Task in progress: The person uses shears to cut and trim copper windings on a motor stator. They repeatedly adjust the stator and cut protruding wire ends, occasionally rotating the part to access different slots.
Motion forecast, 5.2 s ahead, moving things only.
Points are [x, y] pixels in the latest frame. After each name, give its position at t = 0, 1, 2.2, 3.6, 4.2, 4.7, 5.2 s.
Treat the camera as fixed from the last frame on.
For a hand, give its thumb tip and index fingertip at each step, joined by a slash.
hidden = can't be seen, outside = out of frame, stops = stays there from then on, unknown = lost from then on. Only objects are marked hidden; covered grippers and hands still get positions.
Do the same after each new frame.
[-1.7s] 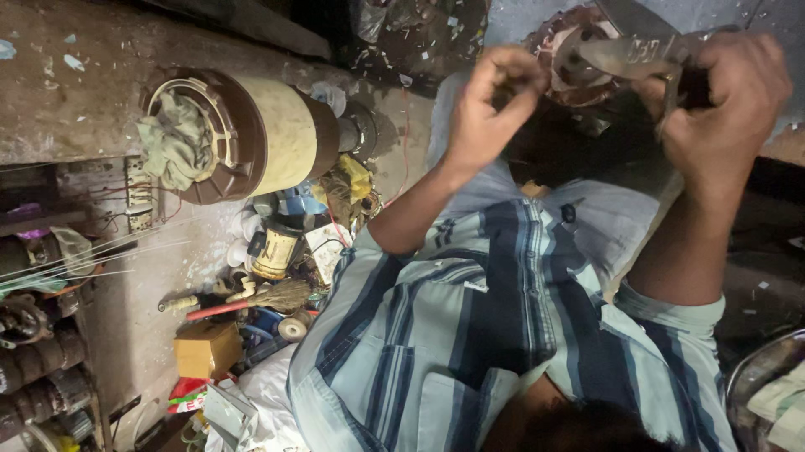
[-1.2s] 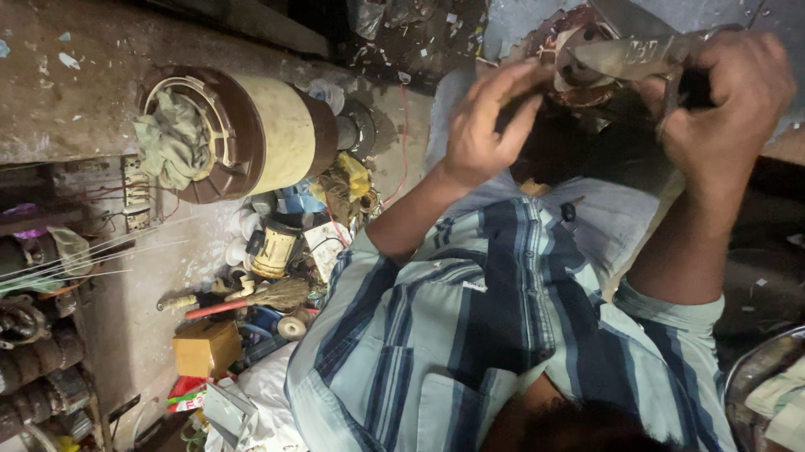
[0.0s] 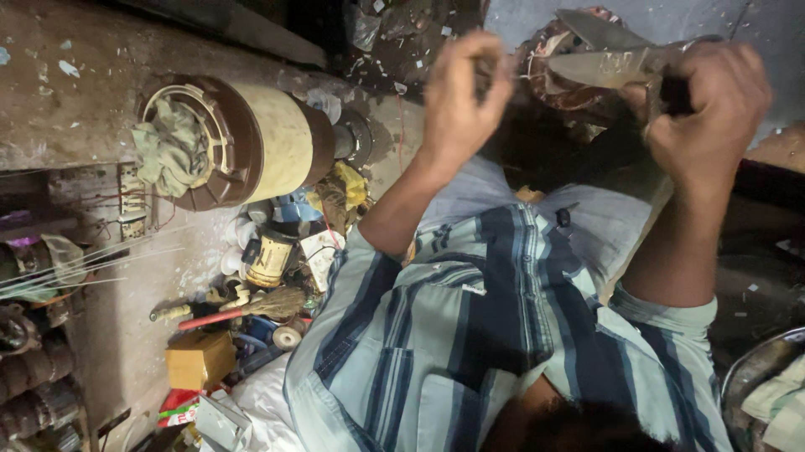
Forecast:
round motor stator with copper windings: [572, 63] [580, 60] [596, 59] [596, 59] [587, 60] [602, 61] [607, 68]
large steel shears: [646, 63] [668, 57] [547, 160] [803, 86] outside [778, 87] [784, 48]
scrap of white binding string: [530, 59] [558, 53] [547, 67] [381, 55] hidden hidden hidden
left hand: [508, 67]/[497, 34] [532, 88]/[549, 50] [536, 79]/[516, 51] [327, 26]/[284, 15] [584, 26]/outside [622, 13]/outside outside
right hand: [631, 109]/[681, 99] [649, 96]/[688, 84] [561, 231]/[535, 227] [743, 70]/[763, 80] [735, 66]/outside [738, 128]/[761, 120] [665, 65]/[681, 39]

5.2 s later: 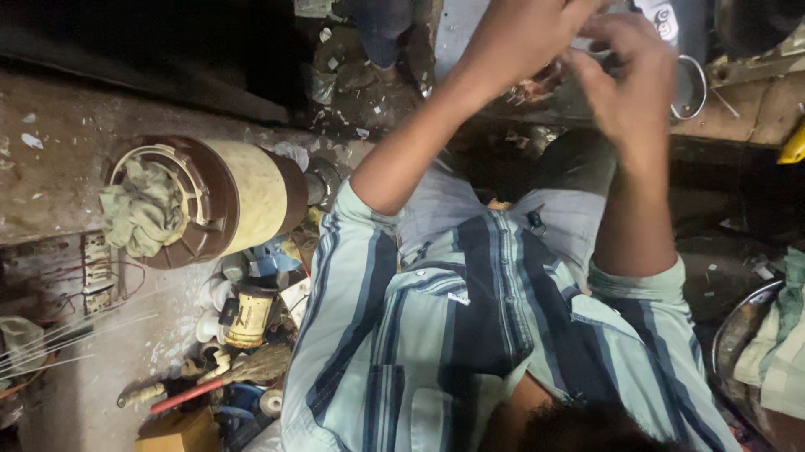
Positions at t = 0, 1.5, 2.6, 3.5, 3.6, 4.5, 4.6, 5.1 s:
round motor stator with copper windings: [538, 73] [546, 73] [545, 73] [537, 72] [539, 71] [559, 73] [547, 80] [574, 85]
left hand: outside/[586, 3] [528, 74]/[552, 52] [540, 74]/[551, 50] [515, 73]/[544, 52] [516, 73]/[545, 52] [520, 94]/[535, 59] [529, 96]/[544, 72] [546, 108]/[563, 94]
right hand: [583, 62]/[591, 39] [577, 109]/[583, 104] [597, 84]/[598, 75] [663, 104]/[664, 98] [676, 103]/[676, 100] [575, 61]/[582, 28] [583, 81]/[562, 65] [605, 77]/[626, 35]

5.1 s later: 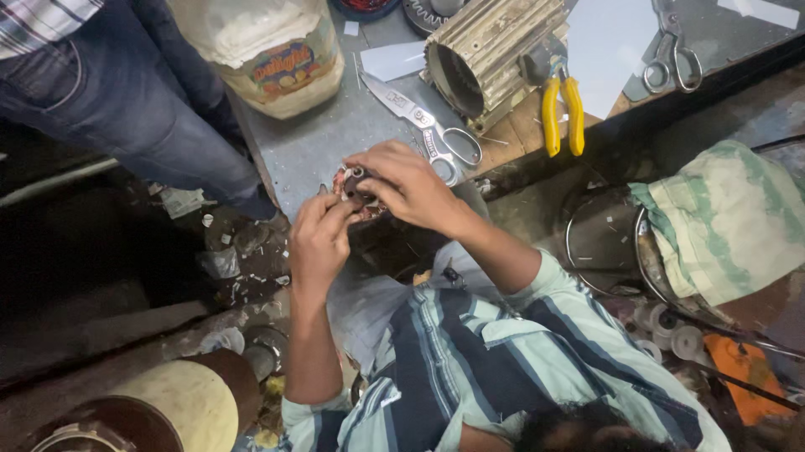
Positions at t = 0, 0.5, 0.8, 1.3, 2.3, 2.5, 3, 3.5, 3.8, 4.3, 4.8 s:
round motor stator with copper windings: [360, 191] [354, 185] [357, 188] [362, 190] [361, 209] [361, 205] [340, 195] [328, 200] [326, 198] stops
large steel shears: [425, 123] [425, 123] [425, 123] [425, 123] [425, 123] [425, 123] [412, 117] [445, 152] [455, 195] [420, 217] [422, 210]
left hand: [353, 216]/[355, 203] [354, 212]/[352, 198] [339, 203]/[321, 183] [357, 211]/[321, 179] [391, 245]/[310, 212] [389, 237]/[313, 200] [358, 225]/[312, 186] [338, 211]/[305, 189] stops
right hand: [365, 184]/[354, 158] [396, 212]/[396, 191] [381, 229]/[375, 183] [379, 232]/[370, 188] [405, 192]/[356, 188] [400, 184]/[350, 184] [424, 182]/[422, 166] [456, 216]/[456, 194] [436, 257]/[441, 249] [433, 278]/[432, 269] [419, 267]/[427, 259]

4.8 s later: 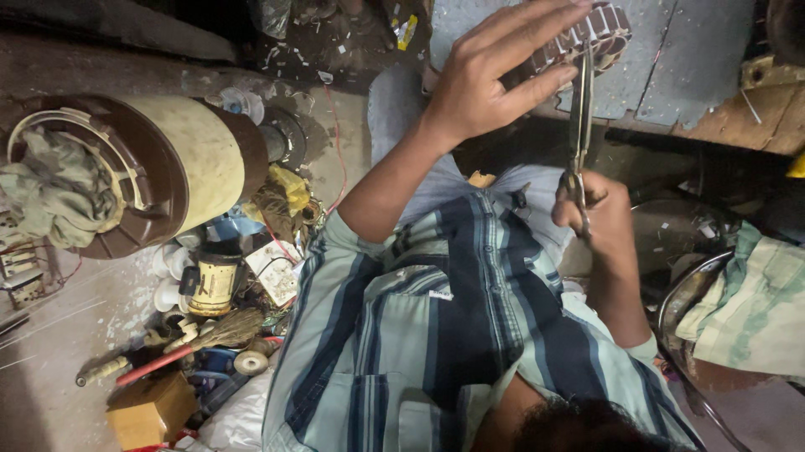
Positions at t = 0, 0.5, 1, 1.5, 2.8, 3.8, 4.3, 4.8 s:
round motor stator with copper windings: [581, 41] [578, 42] [580, 44] [581, 41] [594, 39] [615, 48] stops
large steel shears: [580, 141] [578, 139] [599, 141] [580, 134] [548, 134] [529, 152] [520, 145] [519, 132]
left hand: [567, 76]/[576, 9] [566, 72]/[575, 8] [565, 71]/[571, 4] [543, 44]/[548, 23] [541, 58]/[542, 38] [548, 62]/[546, 42] [546, 57]/[542, 43] [550, 62]/[546, 51]
right hand: [551, 204]/[561, 201] [549, 207]/[557, 200] [554, 202]/[564, 202] [542, 198]/[554, 193] [525, 196]/[538, 196] [563, 225]/[536, 221] [537, 212]/[533, 210] [531, 198]/[530, 195]

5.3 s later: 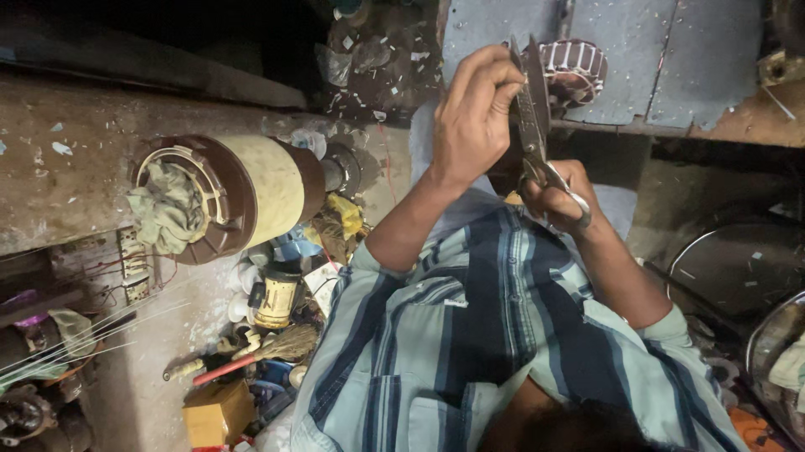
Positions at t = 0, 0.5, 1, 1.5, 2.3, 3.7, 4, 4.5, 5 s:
round motor stator with copper windings: [569, 72] [569, 72] [569, 72] [547, 72] [550, 77] [543, 88] stops
large steel shears: [533, 144] [535, 131] [692, 84] [692, 48] [673, 63] [643, 62] [632, 139] [523, 190] [537, 195]
left hand: [516, 81]/[514, 72] [520, 85]/[516, 80] [498, 80]/[491, 77] [523, 99]/[518, 90] [512, 92]/[508, 79] [497, 97]/[495, 79] [499, 95]/[498, 82] [495, 92]/[490, 80] [506, 99]/[505, 79]
right hand: [540, 196]/[542, 201] [543, 190]/[535, 190] [619, 150]/[652, 143] [635, 89]/[652, 91] [604, 94]/[647, 74] [557, 102]/[599, 74] [574, 147]/[606, 128] [530, 243]/[522, 244] [561, 258]/[533, 254]

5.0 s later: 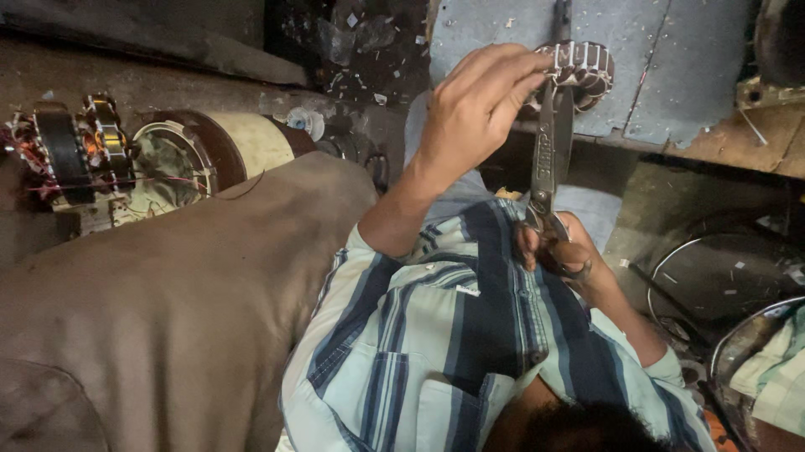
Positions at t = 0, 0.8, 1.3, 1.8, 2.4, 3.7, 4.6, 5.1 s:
round motor stator with copper windings: [574, 74] [573, 79] [573, 79] [569, 88] [553, 80] [565, 74] stops
large steel shears: [545, 186] [544, 182] [582, 175] [704, 116] [656, 38] [675, 51] stops
left hand: [535, 79]/[538, 56] [540, 81]/[536, 63] [533, 77]/[528, 57] [554, 98]/[557, 70] [532, 70]/[538, 55] [533, 83]/[535, 64] [526, 113]/[518, 101] [499, 114]/[491, 109]
right hand: [565, 252]/[533, 246] [540, 236]/[535, 237] [547, 223]/[558, 218] [600, 129]/[646, 104] [590, 81]/[647, 58] [582, 99]/[623, 78] [592, 94]/[630, 78] [609, 86]/[636, 76]

